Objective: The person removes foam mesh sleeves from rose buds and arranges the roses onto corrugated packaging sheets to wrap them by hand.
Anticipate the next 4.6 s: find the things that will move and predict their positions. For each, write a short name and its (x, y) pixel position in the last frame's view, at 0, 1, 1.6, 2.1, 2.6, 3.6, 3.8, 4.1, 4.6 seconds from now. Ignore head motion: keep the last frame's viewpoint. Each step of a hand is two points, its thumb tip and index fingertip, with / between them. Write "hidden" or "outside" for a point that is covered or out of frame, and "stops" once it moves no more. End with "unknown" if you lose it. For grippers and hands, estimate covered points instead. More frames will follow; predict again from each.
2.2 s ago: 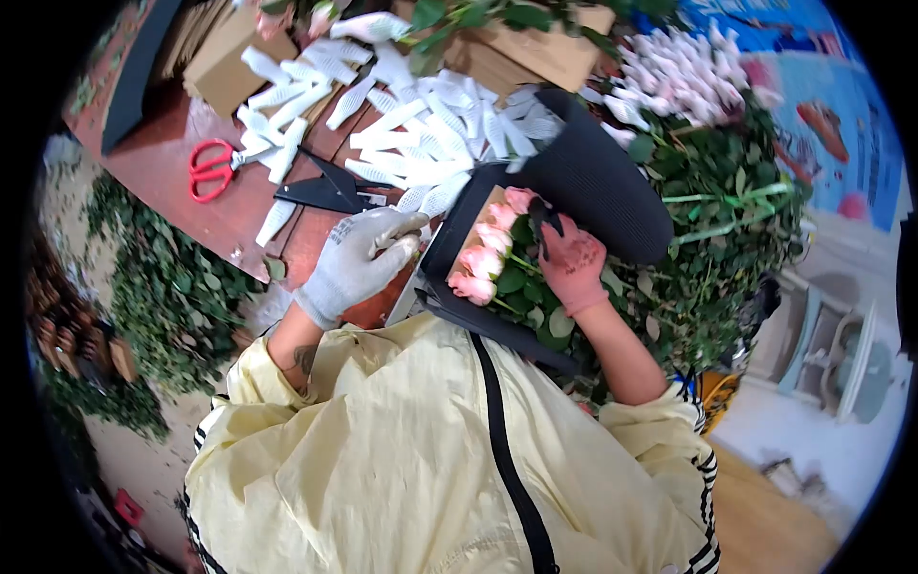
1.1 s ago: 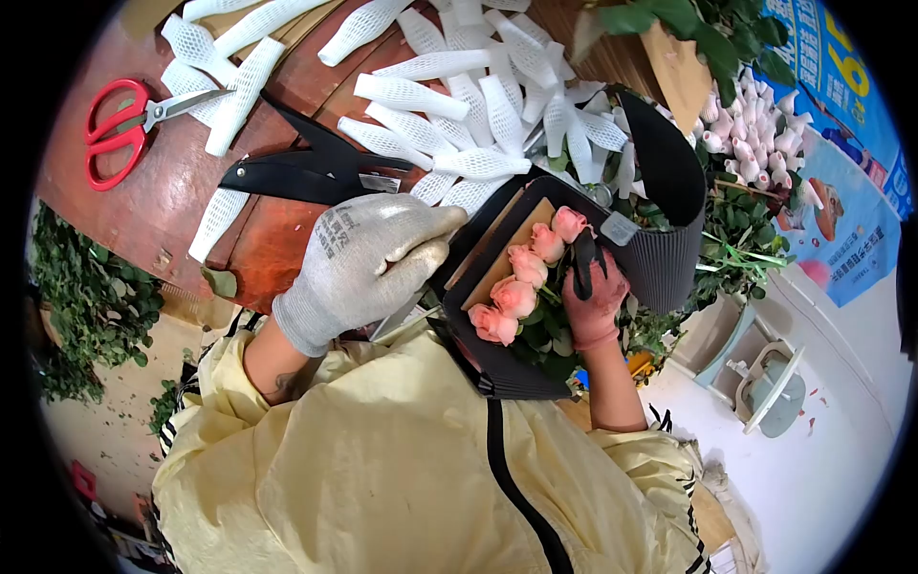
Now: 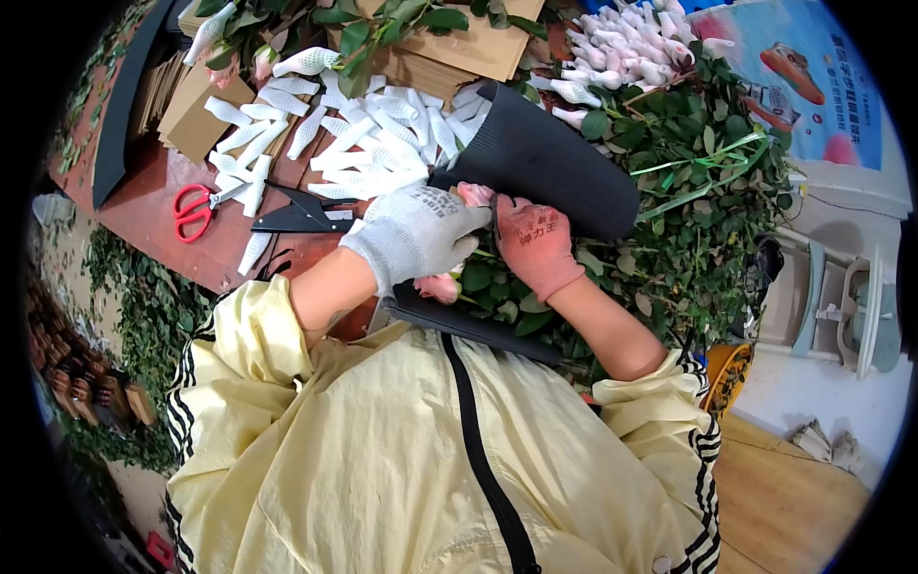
left hand: (469, 241)/(478, 215) (465, 224)/(476, 200) (447, 267)/(451, 253) (444, 248)/(455, 233) (462, 236)/(461, 227) (440, 287)/(442, 280) (444, 309)/(448, 291) (444, 308)/(447, 292) (448, 304)/(449, 280)
right hand: (503, 227)/(505, 208) (638, 236)/(661, 202) (476, 294)/(486, 273) (475, 285)/(483, 269) (466, 293)/(484, 271) (463, 305)/(469, 285) (466, 303)/(471, 287) (469, 304)/(478, 285) (479, 280)/(477, 265)

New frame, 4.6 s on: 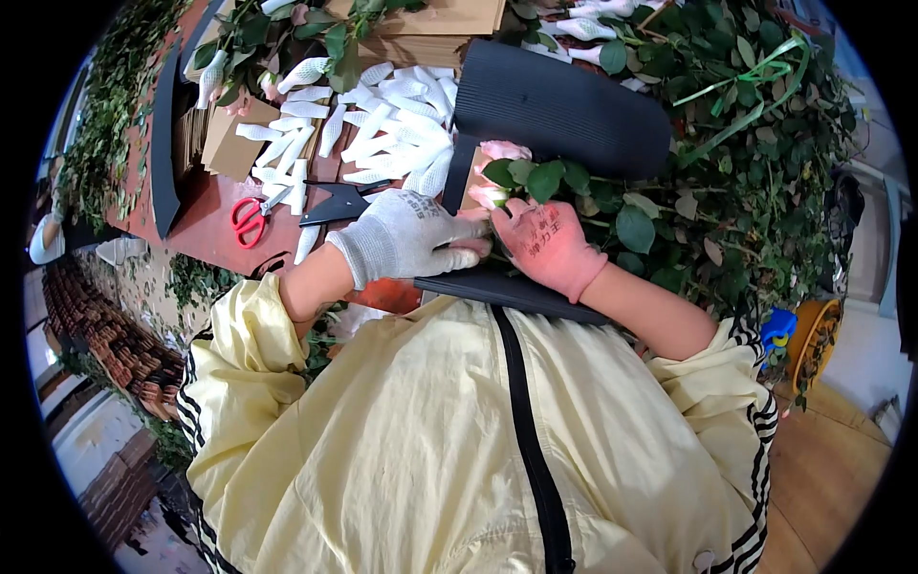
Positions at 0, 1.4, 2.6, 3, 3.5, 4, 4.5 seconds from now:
left hand: (471, 266)/(477, 242) (473, 243)/(483, 211) (480, 220)/(490, 178) (484, 219)/(487, 177) (477, 211)/(483, 178) (473, 207)/(475, 187) (472, 201)/(474, 172)
right hand: (513, 238)/(509, 223) (507, 193)/(502, 168) (537, 190)/(543, 160) (523, 183)/(524, 158) (524, 172)/(530, 166) (538, 181)/(533, 159) (542, 185)/(549, 166)

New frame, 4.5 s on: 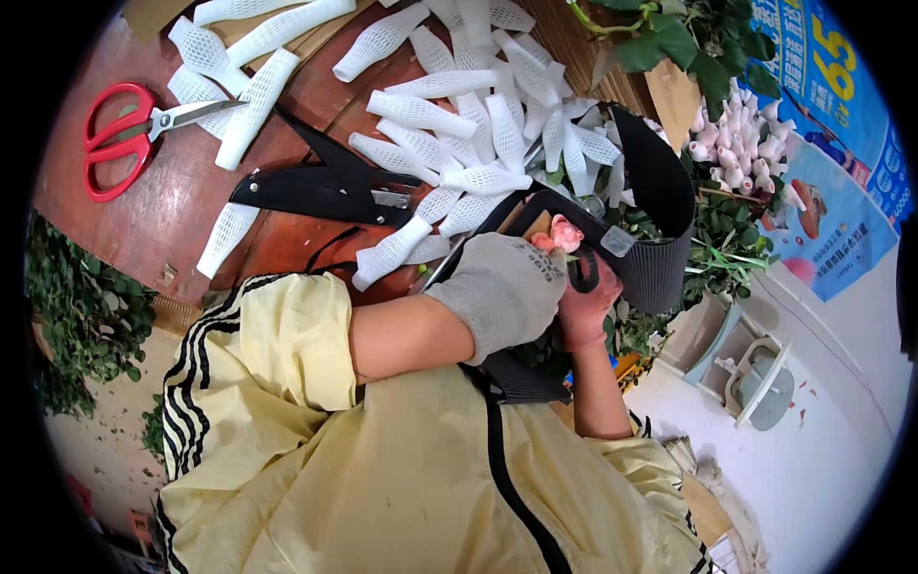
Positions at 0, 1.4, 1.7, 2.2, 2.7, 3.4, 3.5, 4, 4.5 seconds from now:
black corrugated sheet: (654, 218) (654, 218) (607, 204) (541, 373) (538, 261) (562, 292) (569, 299) (566, 310) (574, 317)
brown cardboard piece: hidden hidden hidden hidden hidden hidden (620, 311) (572, 322) (572, 279)
left hand: (548, 300)/(551, 256) (578, 306)/(601, 288) (540, 285)/(549, 262) (549, 418)/(604, 391) (340, 268)/(329, 118) unknown
right hand: (558, 264)/(575, 253) (671, 332)/(700, 315) (685, 276)/(682, 257) (648, 439)/(644, 415) (498, 307)/(495, 275) (534, 320)/(506, 286) (575, 313)/(544, 280) (553, 308)/(571, 264) (543, 312)/(578, 237)

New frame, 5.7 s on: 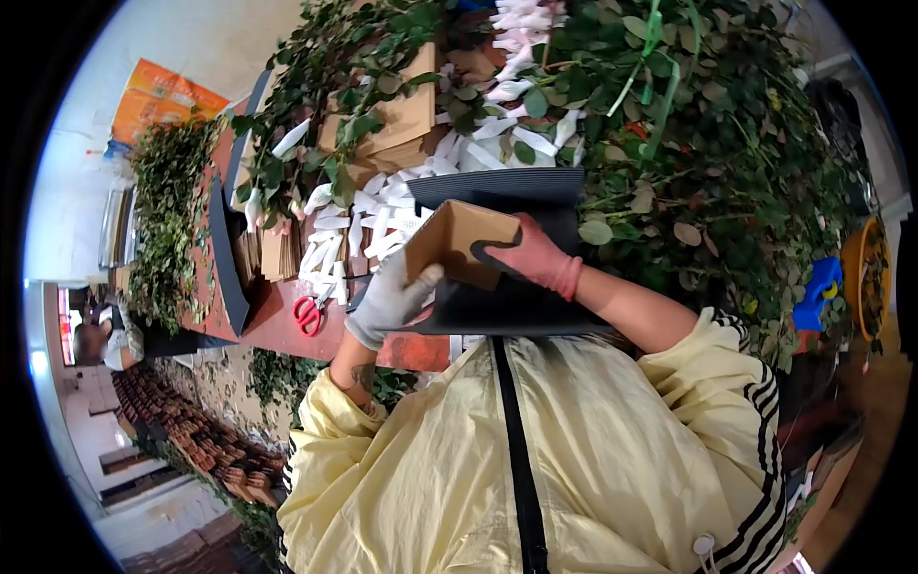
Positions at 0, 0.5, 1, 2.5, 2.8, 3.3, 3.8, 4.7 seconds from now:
black corrugated sheet: (505, 258) (505, 258) (510, 292) (508, 253) (505, 248) (509, 247) (507, 237) (510, 265)
brown cardboard piece: (482, 244) (491, 254) (527, 276) (485, 261) (485, 261) (485, 262) (485, 260) (479, 256)
brown cardboard piece: (426, 244) (290, 272) (275, 319) stops
green plastic ribbon: (656, 50) (656, 50) (656, 50) (656, 50) (654, 39) (853, 138) hidden (666, 100)
left hand: (441, 278)/(439, 236) (283, 283)/(271, 278) (474, 359)/(485, 313) (485, 330)/(479, 319) (487, 329)/(479, 313) (487, 330)/(479, 320) (486, 332)/(478, 318) (523, 299)/(501, 269)
right hand: (480, 254)/(494, 215) (499, 286)/(490, 247) (519, 264)/(509, 264) (559, 174)/(546, 135) (668, 2)/outside unknown

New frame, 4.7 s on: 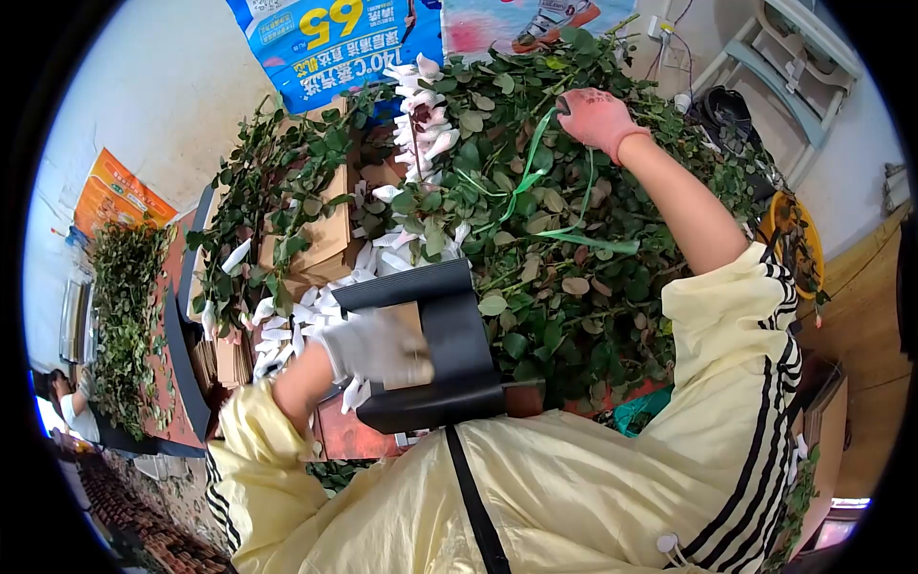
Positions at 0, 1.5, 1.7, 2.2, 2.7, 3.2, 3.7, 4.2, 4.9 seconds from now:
green plastic ribbon: (531, 179) (623, 184) (726, 248) hidden hidden hidden hidden hidden hidden
left hand: (431, 367)/(414, 349) (448, 186)/(441, 178) (410, 194)/(408, 182) (429, 172)/(433, 163) (403, 208)/(401, 199) (424, 228)/(428, 210) (421, 215)/(418, 211) (420, 206)/(416, 199) (406, 219)/(405, 213)
right hand: (562, 113)/(570, 104) (750, 187)/(751, 183) (846, 208)/(836, 197) (791, 223)/(787, 200) (453, 206)/(454, 193) (445, 191)/(442, 187) (562, 122)/(557, 114) (472, 187)/(481, 175) (524, 138)/(533, 136)

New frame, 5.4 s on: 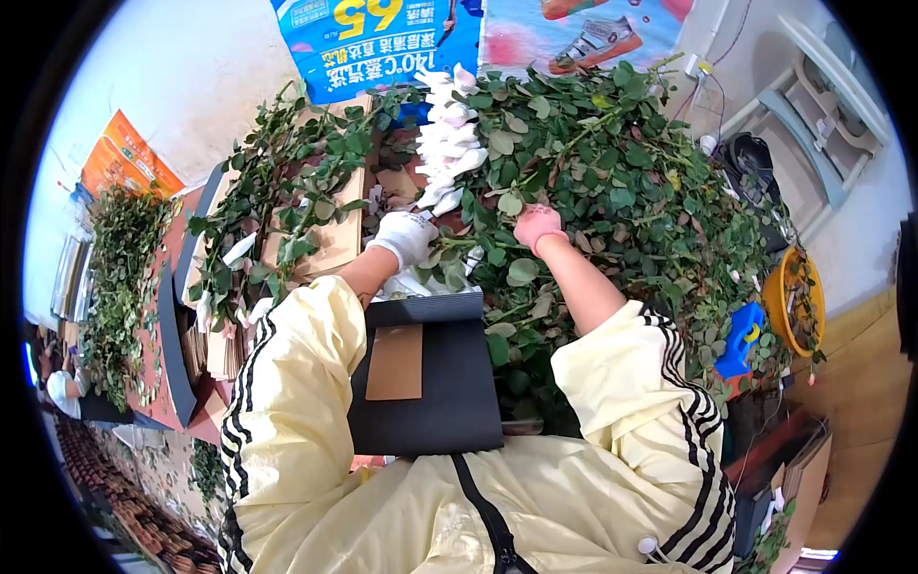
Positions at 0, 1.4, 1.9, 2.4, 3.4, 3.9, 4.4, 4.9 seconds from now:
rose with white mesh sleeve: (538, 222) (792, 103) (486, 196) (498, 204) (510, 199) (497, 218) (795, 77) (613, 148)
left hand: (426, 251)/(424, 243) (427, 269)/(429, 249) (433, 264)/(425, 255) (447, 297)/(444, 292) (436, 260)/(444, 259) (443, 165)/(471, 183) (462, 242)/(459, 231) (483, 255)/(475, 255)
right hand: (524, 219)/(525, 219) (814, 46)/(805, 28) (511, 198)/(489, 167) (527, 214)/(509, 182) (536, 212)/(519, 181) (518, 223)/(502, 181) (820, 52)/(821, 35) (632, 163)/(612, 124)

